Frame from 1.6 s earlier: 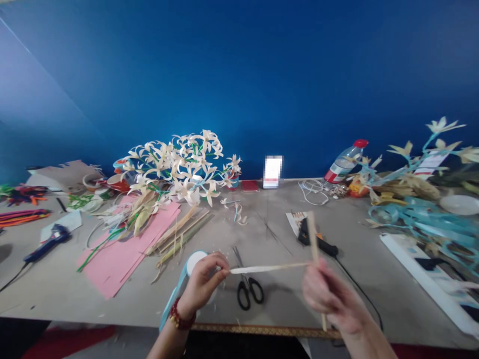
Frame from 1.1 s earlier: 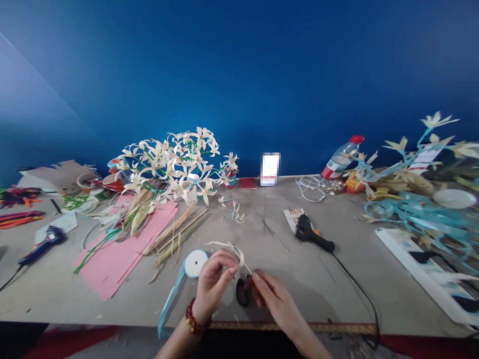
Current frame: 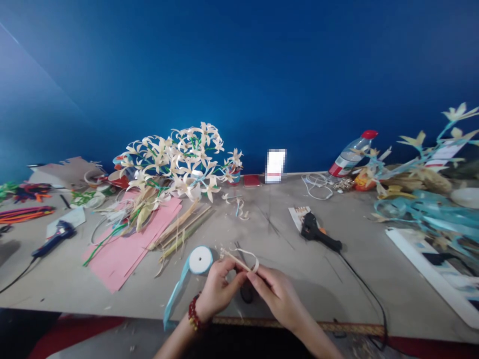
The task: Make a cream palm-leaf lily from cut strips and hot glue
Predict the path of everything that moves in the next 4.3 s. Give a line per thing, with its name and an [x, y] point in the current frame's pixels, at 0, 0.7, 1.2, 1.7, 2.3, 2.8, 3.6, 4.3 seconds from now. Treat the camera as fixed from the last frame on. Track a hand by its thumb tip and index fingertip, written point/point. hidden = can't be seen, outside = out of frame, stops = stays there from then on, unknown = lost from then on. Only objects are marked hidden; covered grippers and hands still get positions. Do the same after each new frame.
cream palm-leaf strip: [252, 257] [256, 260] [247, 257] [247, 245] [224, 248] [207, 245] [201, 241] [212, 242]
thin wooden stick: [249, 270] [355, 274] [299, 260] [308, 262] stops
black-handled scissors: [245, 280] [245, 280] [245, 280] [245, 280] [245, 280] [252, 272] [268, 250] [237, 292]
left hand: [248, 272]/[249, 276] [233, 261]/[233, 267] [235, 270]/[236, 276] [236, 272]/[241, 259] [241, 279]/[238, 281] [229, 259]/[226, 257] [222, 255]/[218, 258] [234, 257]/[229, 260]
right hand: [249, 273]/[245, 281] [349, 272]/[355, 308] [295, 262]/[293, 257] [245, 271]/[249, 281] [243, 283]/[248, 289] [260, 286]/[259, 281] [289, 263]/[280, 262] [249, 311]/[242, 301]

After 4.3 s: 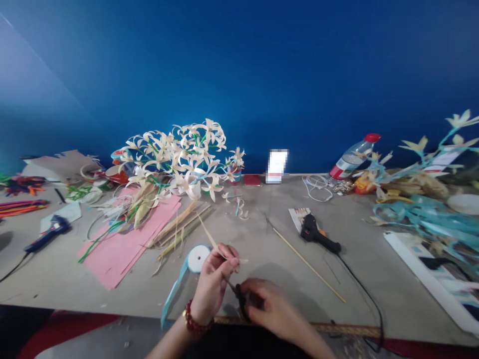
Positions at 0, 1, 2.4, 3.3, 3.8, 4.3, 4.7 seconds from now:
cream palm-leaf strip: [213, 242] [213, 242] [219, 248] [244, 262] [243, 261] [237, 250] [238, 251]
black-handled scissors: [239, 294] [256, 288] [260, 246] [263, 251] [265, 255] [246, 275] [246, 274]
left hand: [235, 259]/[229, 261] [236, 258]/[230, 256] [234, 256]/[233, 258] [240, 265]/[245, 268] [239, 262]/[238, 269] [234, 253]/[234, 260] [236, 253]/[237, 260]
right hand: [249, 312]/[242, 302] [258, 300]/[262, 300] [240, 256]/[246, 246] [245, 267]/[253, 255] [248, 268]/[252, 260] [245, 283]/[242, 286] [242, 283]/[242, 286]

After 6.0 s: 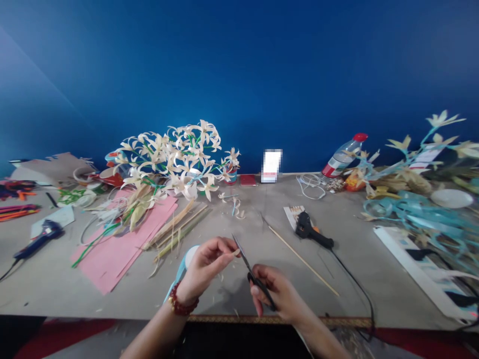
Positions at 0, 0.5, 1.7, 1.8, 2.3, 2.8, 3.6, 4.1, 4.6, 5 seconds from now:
cream palm-leaf strip: [237, 253] [245, 271] [242, 240] [242, 239] [241, 238] [240, 236] [242, 266] [242, 259] [235, 249] [233, 245]
black-handled scissors: [252, 275] [260, 259] [256, 282] [256, 281] [256, 282] [256, 280] [257, 247] [267, 249] [262, 253] [256, 278]
left hand: [232, 254]/[230, 260] [245, 275]/[243, 278] [243, 256]/[242, 262] [243, 257]/[242, 262] [245, 256]/[241, 261] [244, 256]/[239, 261] [241, 270]/[238, 275] [235, 251]/[237, 252] [238, 253]/[236, 256] [237, 249]/[236, 253]
right hand: [250, 288]/[257, 291] [247, 275]/[251, 267] [256, 294]/[258, 296] [255, 292]/[258, 294] [254, 291]/[257, 295] [255, 290]/[259, 296] [240, 264]/[247, 254] [246, 261]/[252, 255] [249, 269]/[252, 263] [253, 299]/[257, 296]

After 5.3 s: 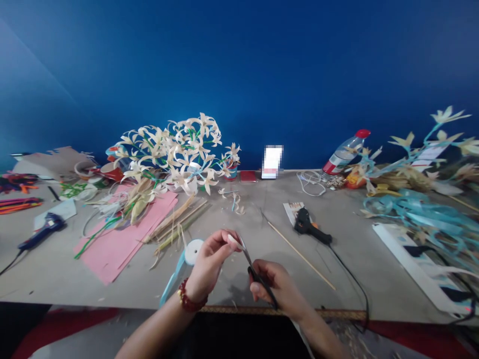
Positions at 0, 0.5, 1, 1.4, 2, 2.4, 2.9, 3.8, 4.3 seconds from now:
cream palm-leaf strip: [233, 240] [232, 240] [230, 240] [232, 240] [235, 249] [234, 249] [234, 249] [245, 260] [243, 254]
black-handled scissors: [254, 272] [254, 272] [254, 271] [259, 265] [255, 271] [255, 270] [256, 271] [263, 245] [264, 243]
left hand: [237, 243]/[235, 248] [236, 242]/[234, 246] [234, 242]/[232, 245] [236, 243]/[235, 247] [239, 252]/[239, 256] [240, 253]/[240, 256] [240, 255]/[239, 258] [240, 264]/[242, 266] [240, 253]/[241, 256]
right hand: [248, 285]/[255, 285] [244, 287]/[261, 284] [245, 287]/[264, 283] [251, 275]/[267, 277] [247, 283]/[268, 281] [248, 281]/[269, 282] [250, 281]/[268, 283] [247, 260]/[251, 251] [249, 255]/[254, 249]

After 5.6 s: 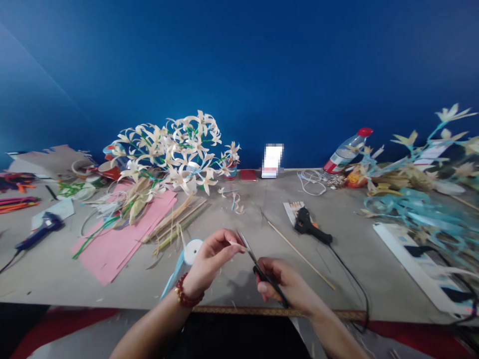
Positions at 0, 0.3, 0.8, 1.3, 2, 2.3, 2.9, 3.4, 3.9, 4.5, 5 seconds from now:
cream palm-leaf strip: [237, 245] [236, 245] [235, 245] [235, 245] [234, 249] [234, 250] [234, 250] [235, 252] [234, 246] [239, 246] [241, 225]
black-handled scissors: [259, 270] [259, 270] [260, 271] [262, 273] [270, 268] [270, 268] [269, 268] [273, 262] [262, 255] [257, 263] [257, 263]
left hand: [238, 245]/[236, 247] [238, 247]/[235, 249] [237, 247]/[235, 248] [238, 250]/[236, 249] [239, 254]/[237, 253] [239, 255]/[237, 254] [239, 256]/[236, 255] [237, 254]/[234, 255] [235, 245]/[234, 249] [240, 247]/[238, 249] [235, 229]/[239, 232]
right hand: [253, 287]/[265, 285] [252, 288]/[267, 284] [251, 288]/[272, 282] [257, 294]/[273, 284] [265, 285]/[285, 276] [264, 286]/[285, 277] [263, 284]/[283, 278] [263, 270]/[286, 270] [268, 266]/[271, 259] [253, 254]/[243, 252] [244, 227]/[245, 231]

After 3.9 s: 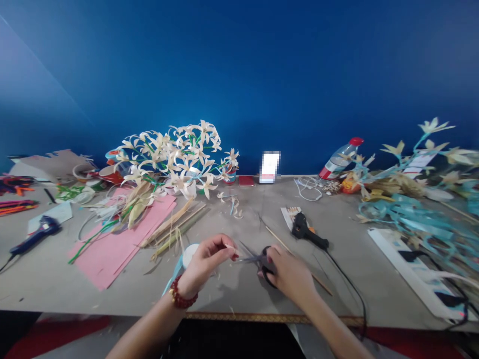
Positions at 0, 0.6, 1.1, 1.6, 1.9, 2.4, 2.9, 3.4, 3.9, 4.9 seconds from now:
cream palm-leaf strip: [233, 249] [238, 249] [240, 229] [244, 227] [240, 229] [244, 229] [248, 230] [248, 231] [241, 235] [250, 228]
left hand: [234, 248]/[233, 252] [239, 250]/[237, 253] [234, 233]/[238, 236] [225, 225]/[229, 228] [237, 232]/[241, 235] [235, 233]/[240, 230] [229, 230]/[233, 231] [231, 232]/[234, 232] [236, 238]/[239, 239] [235, 237]/[238, 240]
right hand: [267, 271]/[269, 264] [251, 257]/[241, 255] [243, 231]/[244, 235] [247, 228]/[247, 231] [243, 232]/[242, 235] [247, 230]/[247, 233] [251, 231]/[250, 233] [249, 232]/[249, 234] [243, 236]/[242, 238] [252, 230]/[249, 232]

